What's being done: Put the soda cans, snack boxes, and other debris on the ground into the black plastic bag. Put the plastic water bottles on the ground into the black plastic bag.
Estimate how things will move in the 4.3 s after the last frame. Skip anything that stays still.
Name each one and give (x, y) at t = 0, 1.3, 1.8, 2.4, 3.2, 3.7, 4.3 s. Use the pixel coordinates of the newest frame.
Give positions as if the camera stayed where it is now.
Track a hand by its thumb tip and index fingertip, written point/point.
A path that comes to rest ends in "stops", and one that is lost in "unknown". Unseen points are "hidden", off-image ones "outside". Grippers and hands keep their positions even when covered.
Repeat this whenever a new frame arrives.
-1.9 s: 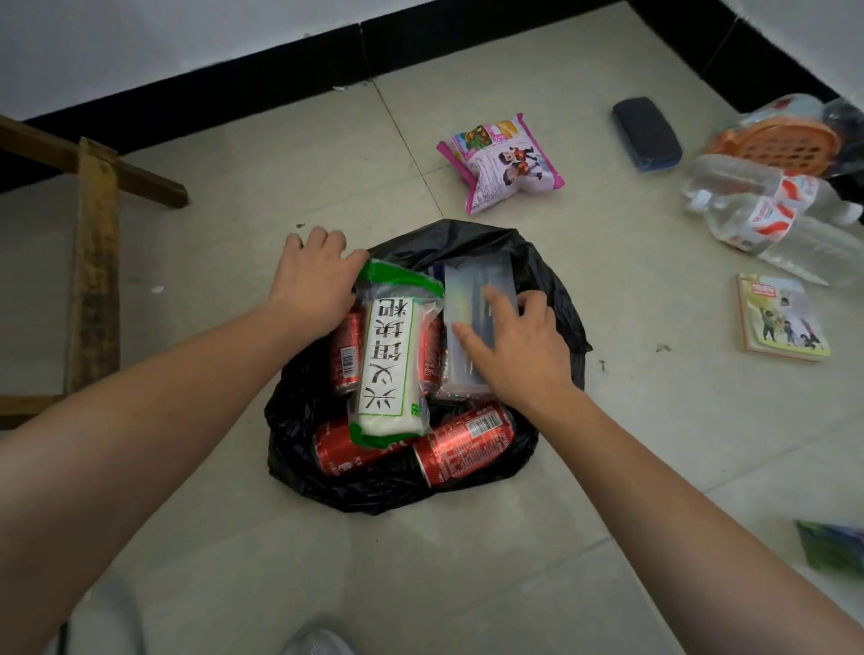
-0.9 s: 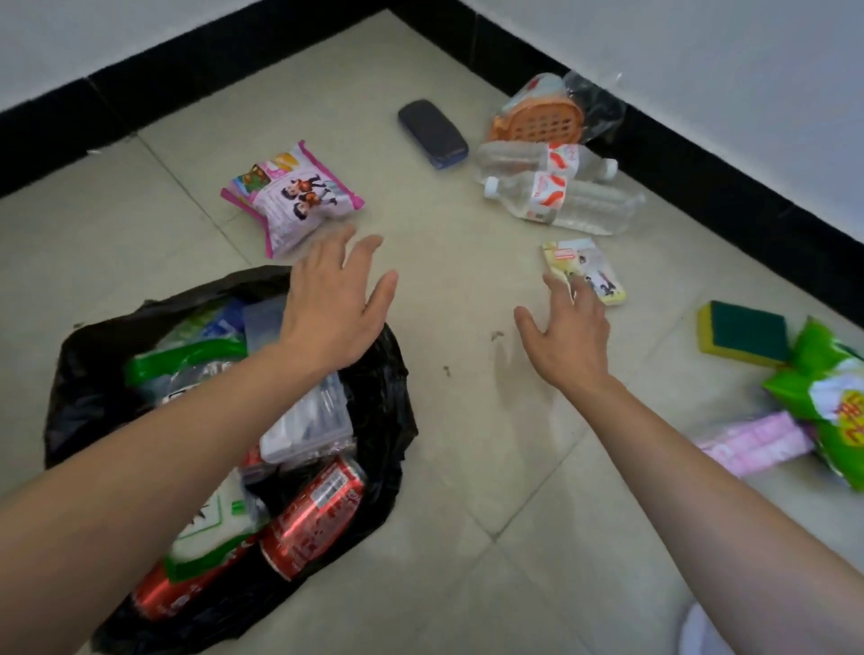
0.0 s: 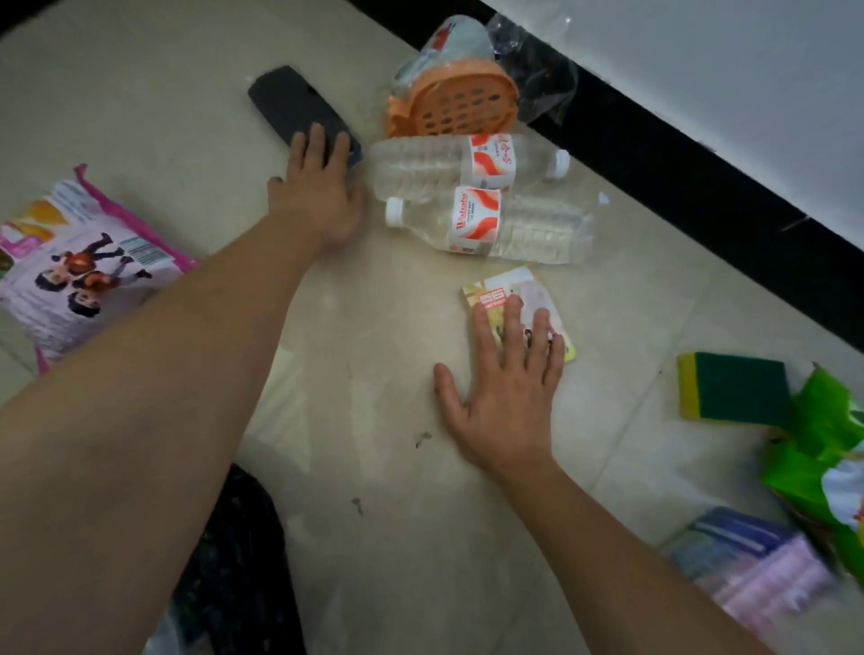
black plastic bag: (229, 574) (229, 574) (229, 574) (124, 628) (158, 572) (108, 621) (102, 649)
dark wrapped case with blue edge: (302, 115) (422, 493) outside outside outside hidden hidden
small yellow cartoon box: (520, 316) (521, 429) (463, 445) outside outside outside outside
left hand: (358, 181)/(333, 127) (451, 623)/(386, 563) outside outside outside outside unknown
right hand: (447, 365)/(487, 308) (490, 470)/(553, 397) (419, 484)/(496, 398) outside outside outside outside

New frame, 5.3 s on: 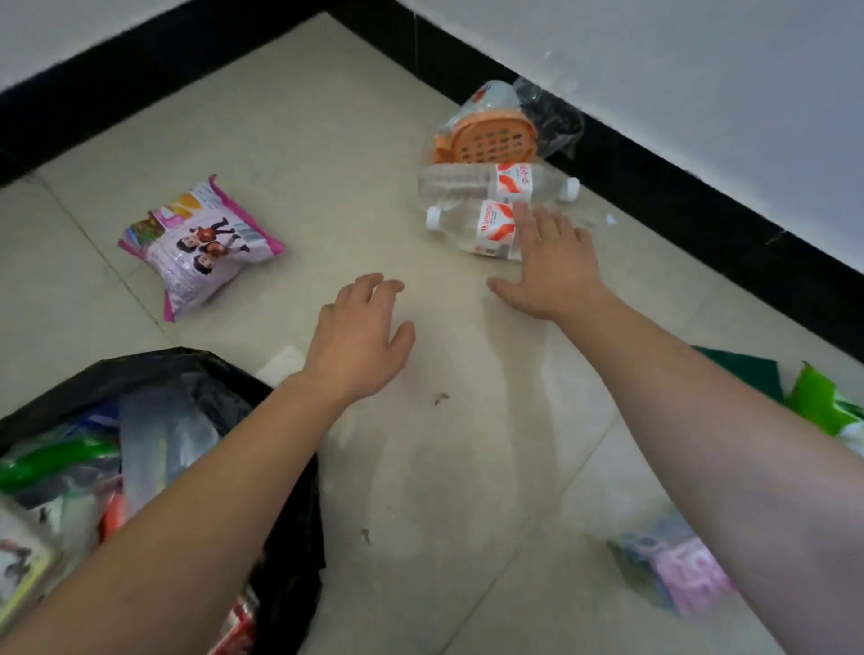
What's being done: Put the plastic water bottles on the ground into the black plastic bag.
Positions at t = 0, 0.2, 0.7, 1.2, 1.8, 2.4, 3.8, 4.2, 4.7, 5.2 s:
black plastic bag: (155, 506) (155, 506) (155, 506) (155, 506) (155, 506) (155, 506) (155, 506) (152, 543) (137, 559) (80, 637)
clear water bottle with red label: (506, 228) (517, 261) (513, 264) (509, 284) (544, 392) (469, 373) (218, 530) (185, 525) (188, 540) (188, 540)
clear water bottle with red label: (497, 184) (497, 184) (496, 186) (459, 210) (424, 402) (335, 459) (96, 622) stops
left hand: (408, 322)/(395, 281) (447, 232)/(435, 194) (479, 202)/(473, 163) (448, 230)/(435, 191) (429, 468)/(395, 430) (344, 495)/(274, 468) outside outside outside outside
right hand: (490, 275)/(520, 198) (450, 284)/(495, 234) (463, 269)/(501, 234) (480, 300)/(498, 258) (507, 398)/(567, 376) (445, 359)/(487, 353) (121, 560)/(224, 486) (124, 555)/(188, 453) (298, 531)/(330, 490) (347, 495)/(351, 543)

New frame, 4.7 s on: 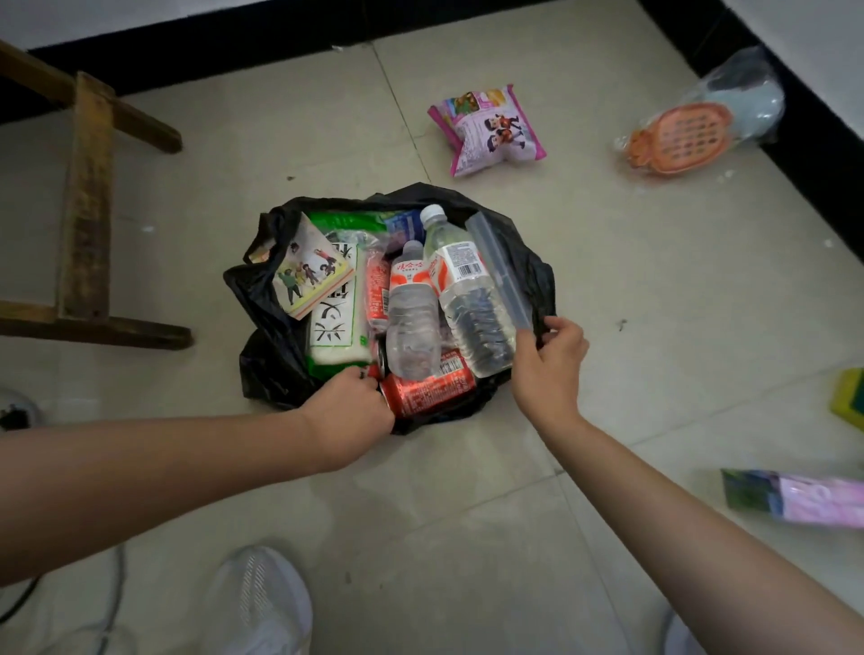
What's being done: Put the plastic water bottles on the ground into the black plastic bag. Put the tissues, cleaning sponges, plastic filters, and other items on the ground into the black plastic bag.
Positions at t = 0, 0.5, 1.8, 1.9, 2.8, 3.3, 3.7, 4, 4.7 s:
black plastic bag: (391, 311) (408, 311) (411, 320) (411, 321) stops
clear water bottle with red label: (467, 293) (467, 293) (512, 309) (510, 314) (499, 325) stops
pink and blue tissue pack: (797, 497) (797, 497) (797, 497) (797, 497) (798, 498) (722, 392) (723, 395) (718, 331) (409, 269)
green snack bag: outside outside outside outside outside outside outside outside (556, 225)
left hand: (358, 424)/(360, 426) (437, 389)/(416, 388) (507, 319)/(514, 268) (501, 328)/(508, 276) (682, 369)/(691, 329) (694, 367)/(691, 330) (718, 429)/(737, 374) (712, 369)/(726, 301) (414, 278)/(411, 233)
right hand: (525, 330)/(545, 321) (591, 310)/(599, 330) (586, 251)/(579, 277) (578, 262)/(574, 285) (826, 467)/outside (796, 412)/(842, 419) outside (852, 417)/outside (546, 267)/(610, 217)

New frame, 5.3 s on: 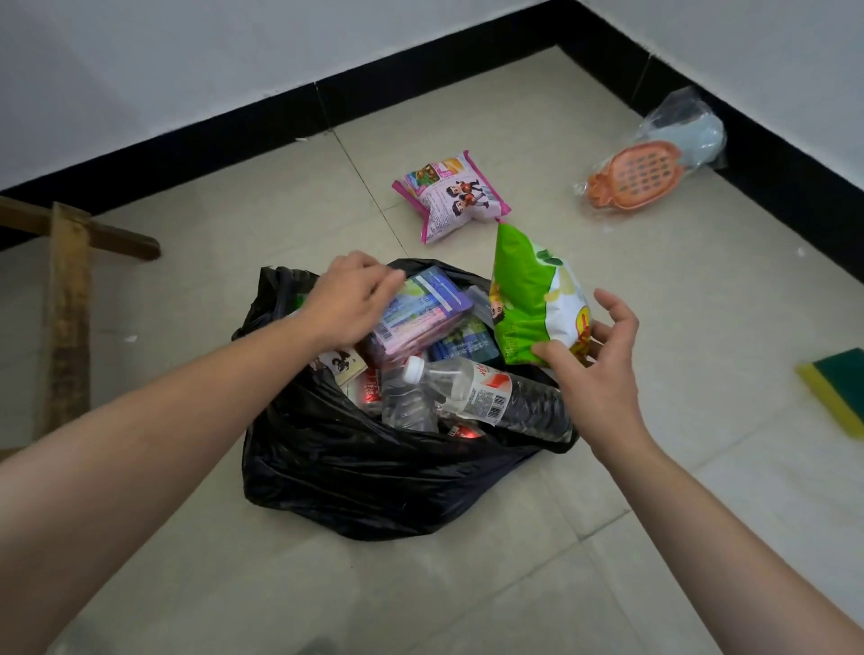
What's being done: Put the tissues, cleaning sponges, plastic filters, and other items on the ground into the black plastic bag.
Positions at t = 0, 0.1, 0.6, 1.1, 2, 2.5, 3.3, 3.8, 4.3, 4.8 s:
black plastic bag: (398, 402) (398, 402) (390, 398) (407, 381) (402, 382) (410, 382) stops
green snack bag: (540, 300) (533, 297) (467, 307) (369, 328) (365, 306) stops
green and yellow sponge: (836, 389) (836, 389) (836, 389) (836, 389) (836, 389) (836, 389) (674, 285) (674, 287) (676, 285) (674, 274)
orange plastic strainer in clear wrap: (637, 176) (637, 176) (637, 176) (637, 176) (637, 176) (637, 176) (657, 170) (630, 201) (616, 173) (539, 377)
left hand: (405, 277)/(400, 273) (364, 273)/(370, 249) (340, 244)/(341, 243) (365, 195)/(368, 189) (535, 275)/(522, 270) (562, 347)/(542, 317) (643, 216)/(631, 183) (636, 213)/(601, 208) (595, 180)/(567, 164) (484, 346)/(488, 341)
right hand: (538, 349)/(590, 291) (531, 348)/(583, 290) (477, 363)/(512, 286) (387, 387)/(378, 313) (609, 321)/(600, 348) (734, 357)/(783, 334) (665, 300)/(679, 282) (666, 302)/(682, 282) (666, 301)/(688, 279) (672, 275)/(692, 267)

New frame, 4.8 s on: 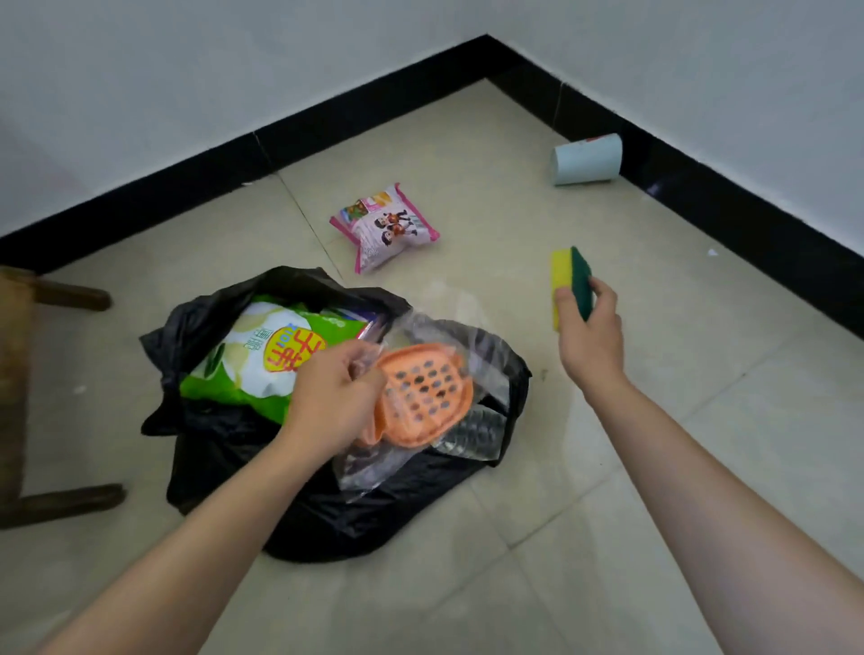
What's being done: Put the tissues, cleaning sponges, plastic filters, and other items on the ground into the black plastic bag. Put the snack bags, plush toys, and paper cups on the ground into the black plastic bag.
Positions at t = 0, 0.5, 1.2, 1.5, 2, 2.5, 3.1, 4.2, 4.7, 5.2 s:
black plastic bag: (331, 416) (331, 416) (331, 416) (340, 411) (338, 412) (343, 403) (342, 411) stops
green and yellow sponge: (571, 286) (476, 325) (423, 359) (423, 358) (368, 436) (377, 450) (389, 469) stops
orange plastic strainer in clear wrap: (417, 396) (409, 387) (337, 407) (337, 407) (337, 407) (384, 434) (400, 410) hidden (401, 411) (401, 411)
blue and grey plush koala: hidden hidden hidden hidden hidden hidden hidden outside outside (607, 339)
left hand: (384, 370)/(390, 364) (387, 343)/(370, 327) (361, 446)/(348, 410) (369, 462)/(328, 477) (347, 444)/(315, 487) (347, 378)/(322, 417) (384, 359)/(370, 336) (770, 454)/(758, 397) (685, 441)/(666, 411) (489, 284)/(470, 267)
right hand: (565, 288)/(590, 278) (468, 339)/(494, 296) (417, 379)/(434, 330) (414, 374)/(431, 326) (391, 469)/(382, 466) (367, 490)/(374, 483) (425, 410)/(435, 378) (859, 500)/outside outside (563, 350)/(592, 291)

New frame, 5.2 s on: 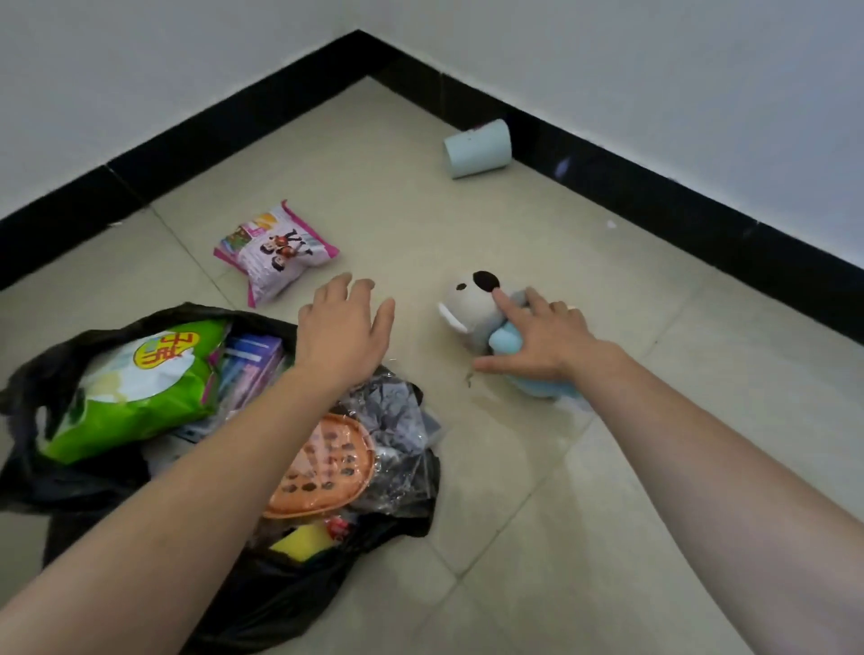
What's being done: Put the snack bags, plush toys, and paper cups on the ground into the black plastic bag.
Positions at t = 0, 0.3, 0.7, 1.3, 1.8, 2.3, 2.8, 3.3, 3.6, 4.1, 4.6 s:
black plastic bag: (223, 473) (223, 473) (223, 473) (223, 473) (223, 473) (223, 473) (259, 480) (221, 500) (205, 513) (232, 501) (232, 501)
pink snack bag: (275, 251) (275, 251) (287, 249) (387, 228) (294, 277) (254, 410) (236, 396) (181, 461) (156, 560) stops
blue and grey plush koala: (516, 338) (520, 332) (517, 323) (525, 337) (527, 381) (537, 400) (537, 400) (537, 400) (537, 400) (516, 406) (401, 311)
left hand: (387, 301)/(367, 283) (344, 272)/(315, 237) (339, 272)/(303, 234) (383, 256)/(386, 212) (263, 329)/(284, 252) (217, 513)/(271, 423) (128, 535)/(98, 537) (54, 549)/(27, 586) (37, 518)/(8, 578) (183, 504)/(172, 415) (173, 366)/(161, 315)
right hand: (479, 355)/(500, 286) (475, 367)/(498, 289) (469, 361)/(498, 284) (492, 360)/(502, 286) (492, 398)/(505, 323) (389, 385)/(431, 325) (249, 396)/(289, 369) (218, 458)/(218, 398) (115, 590)/(143, 513) (450, 400)/(502, 340) (361, 345)/(427, 262)

